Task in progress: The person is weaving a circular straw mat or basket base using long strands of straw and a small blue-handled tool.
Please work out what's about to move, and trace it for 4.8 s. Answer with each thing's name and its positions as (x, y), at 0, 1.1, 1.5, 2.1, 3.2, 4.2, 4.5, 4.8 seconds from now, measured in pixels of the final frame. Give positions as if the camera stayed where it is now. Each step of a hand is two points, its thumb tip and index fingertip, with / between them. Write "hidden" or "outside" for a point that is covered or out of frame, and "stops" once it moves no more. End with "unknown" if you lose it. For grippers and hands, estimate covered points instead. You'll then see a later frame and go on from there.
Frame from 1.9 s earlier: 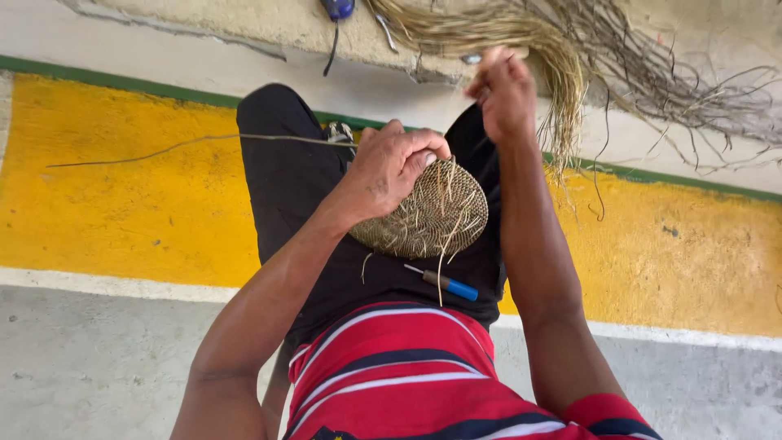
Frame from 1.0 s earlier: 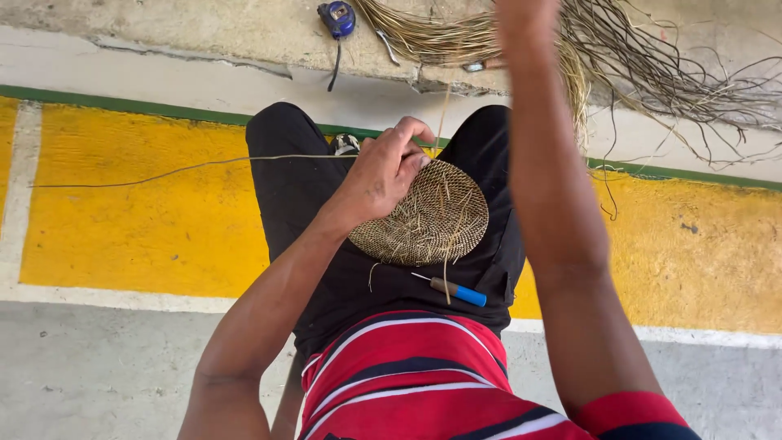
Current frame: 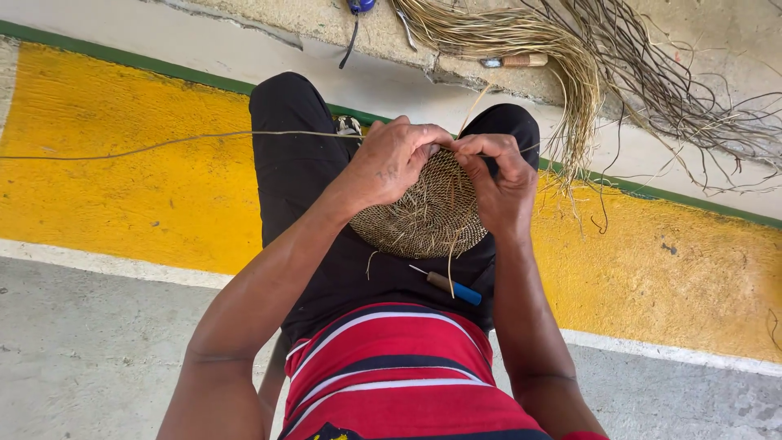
round woven straw mat: (422, 204) (412, 204) (420, 228) (435, 238) (441, 225) (418, 220) (421, 219) (431, 234)
pale straw weaving strand: (479, 100) (510, 128) (472, 321) (449, 309) (444, 126) (493, 119) (480, 133) (475, 139)
left hand: (431, 150)/(449, 144) (445, 167)/(466, 156) (437, 209)/(463, 196) (439, 226)/(467, 221) (443, 184)/(455, 172) (428, 177)/(450, 164) (433, 181)/(447, 170) (436, 204)/(438, 190)
right hand: (458, 155)/(463, 149) (453, 174)/(464, 173) (466, 211)/(467, 202) (457, 185)/(454, 188) (534, 64)/(536, 70) (457, 187)/(468, 185) (459, 203)/(479, 179) (439, 223)/(452, 202)

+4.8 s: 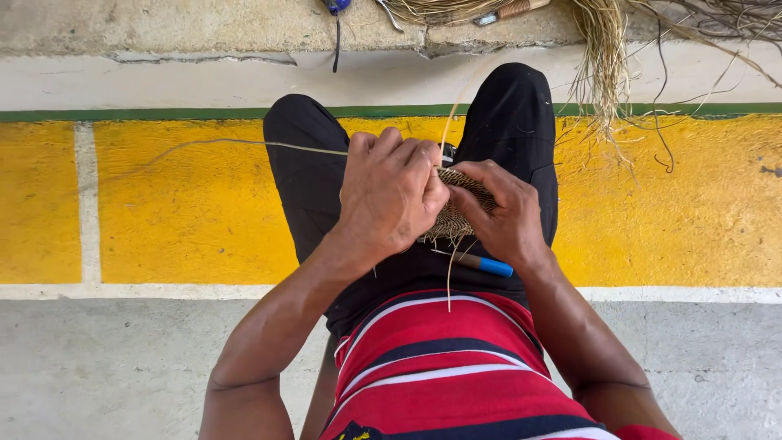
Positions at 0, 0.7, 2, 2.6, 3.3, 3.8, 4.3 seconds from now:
round woven straw mat: (442, 205) (410, 151) (436, 165) (429, 189) (406, 220) (432, 218) (425, 202)
blue-handled awl: (480, 263) (468, 258) (471, 238) (493, 282) stops
pale straw weaving strand: (462, 95) (361, 55) (395, 109) (412, 124) (489, 165) (470, 102) (528, 130)
left hand: (438, 174)/(436, 160) (399, 138)/(386, 120) (425, 192)/(422, 183) (425, 182)/(414, 168) (428, 250)/(408, 236) (433, 200)/(435, 189) (430, 163)/(451, 150)
right hand: (451, 192)/(460, 167) (465, 272)/(468, 248) (453, 213)/(442, 188) (481, 293)/(483, 270) (450, 242)/(454, 226) (459, 150)/(460, 169) outside

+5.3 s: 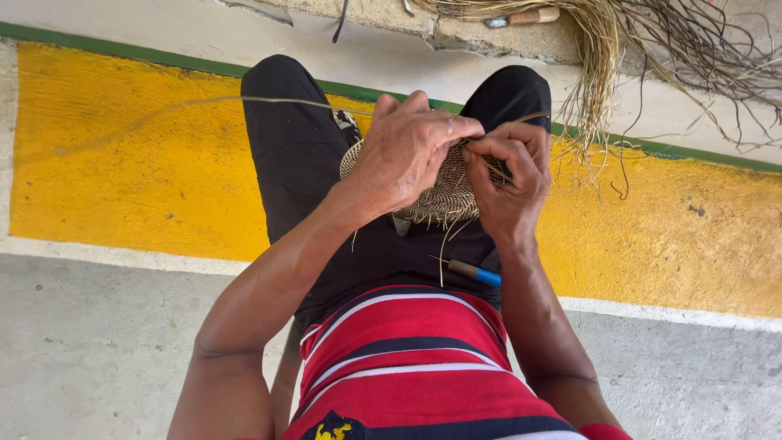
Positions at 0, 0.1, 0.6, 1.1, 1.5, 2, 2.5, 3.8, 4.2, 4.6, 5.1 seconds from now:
round woven straw mat: (430, 191) (432, 189) (439, 187) (440, 190) (445, 189) (448, 184) (445, 184) (442, 187) (431, 187) (432, 187) (439, 198)
pale straw weaving strand: (528, 117) (523, 110) (488, 239) (503, 172) (455, 111) (550, 71) (549, 46) (549, 90) (540, 107) (539, 130) (476, 237)
left hand: (449, 149)/(475, 132) (448, 149)/(474, 130) (456, 151)/(481, 144) (455, 157)/(478, 153) (457, 157)/(478, 154) (460, 132)/(471, 127) (455, 133)/(465, 124) (454, 139)/(467, 130) (451, 138)/(464, 131) (451, 144)/(466, 136) (455, 159)/(472, 154)
right hand: (466, 154)/(476, 151) (466, 153)/(476, 149) (468, 137)/(462, 131) (493, 134)/(485, 127) outside outside (487, 143)/(493, 137) (470, 147)/(482, 138) (462, 154)/(472, 145) (462, 155)/(472, 147) (462, 155)/(451, 149)

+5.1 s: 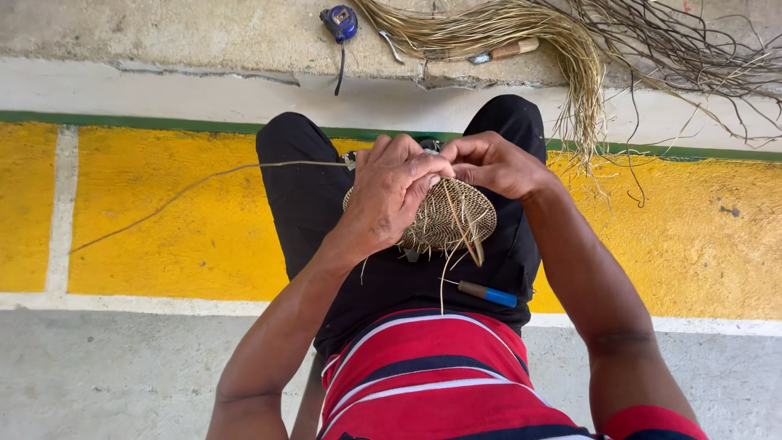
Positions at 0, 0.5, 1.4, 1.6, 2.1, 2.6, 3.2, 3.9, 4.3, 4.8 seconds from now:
round woven straw mat: (428, 215) (428, 210) (427, 205) (428, 201) (424, 201) (424, 202) (421, 206) (423, 232) (422, 225) (431, 211)
pale straw weaving strand: (474, 251) (469, 123) (464, 93) (451, 110) (487, 70) (461, 110) (478, 106) (492, 291) (479, 167) (460, 144)
left hand: (438, 178)/(453, 171) (446, 159)/(458, 155) (443, 151)/(445, 139) (434, 151)/(447, 145) (437, 146)/(450, 142) (438, 146)/(452, 143) (439, 150)/(452, 146) (442, 218)/(439, 207) (438, 191)/(443, 184) (447, 174)/(452, 171)
right hand: (451, 175)/(439, 170) (478, 104)/(459, 99) outside (569, 71)/(567, 51) (458, 150)/(463, 147) (460, 152)/(463, 150) (456, 156)/(461, 152) (459, 213)/(448, 207) (482, 136)/(469, 126) (480, 31)/(478, 30)

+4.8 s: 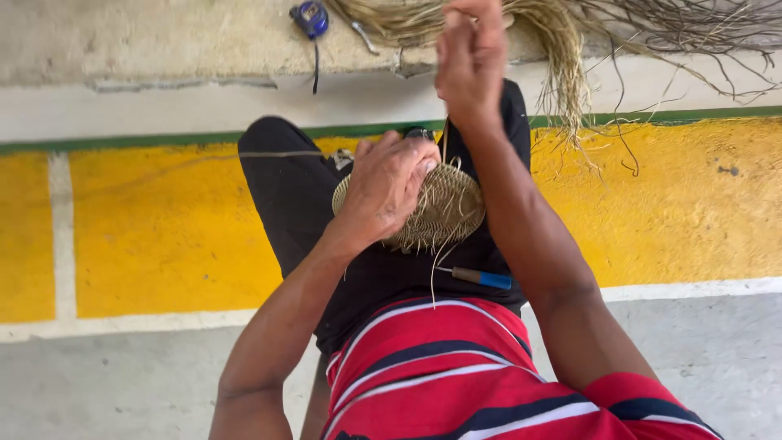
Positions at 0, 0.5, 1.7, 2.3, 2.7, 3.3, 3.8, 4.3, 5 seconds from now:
pale straw weaving strand: (445, 137) (476, 110) (496, 110) (477, 190) (450, 245) (456, 203) (426, 130) (459, 77) (472, 97)
left hand: (433, 169)/(438, 166) (428, 160)/(439, 154) (427, 161)/(437, 154) (427, 168)/(440, 160) (432, 183)/(449, 177) (435, 175)/(452, 171) (431, 161)/(436, 153) (417, 155)/(430, 150) (419, 155)/(430, 151)
right hand: (456, 21)/(453, 20) outside/(645, 6) (440, 170)/(445, 164) (445, 176)/(449, 166) (442, 177)/(430, 173) (456, 141)/(449, 138) (438, 1)/(429, 17) (452, 152)/(463, 135) (432, 170)/(438, 163)

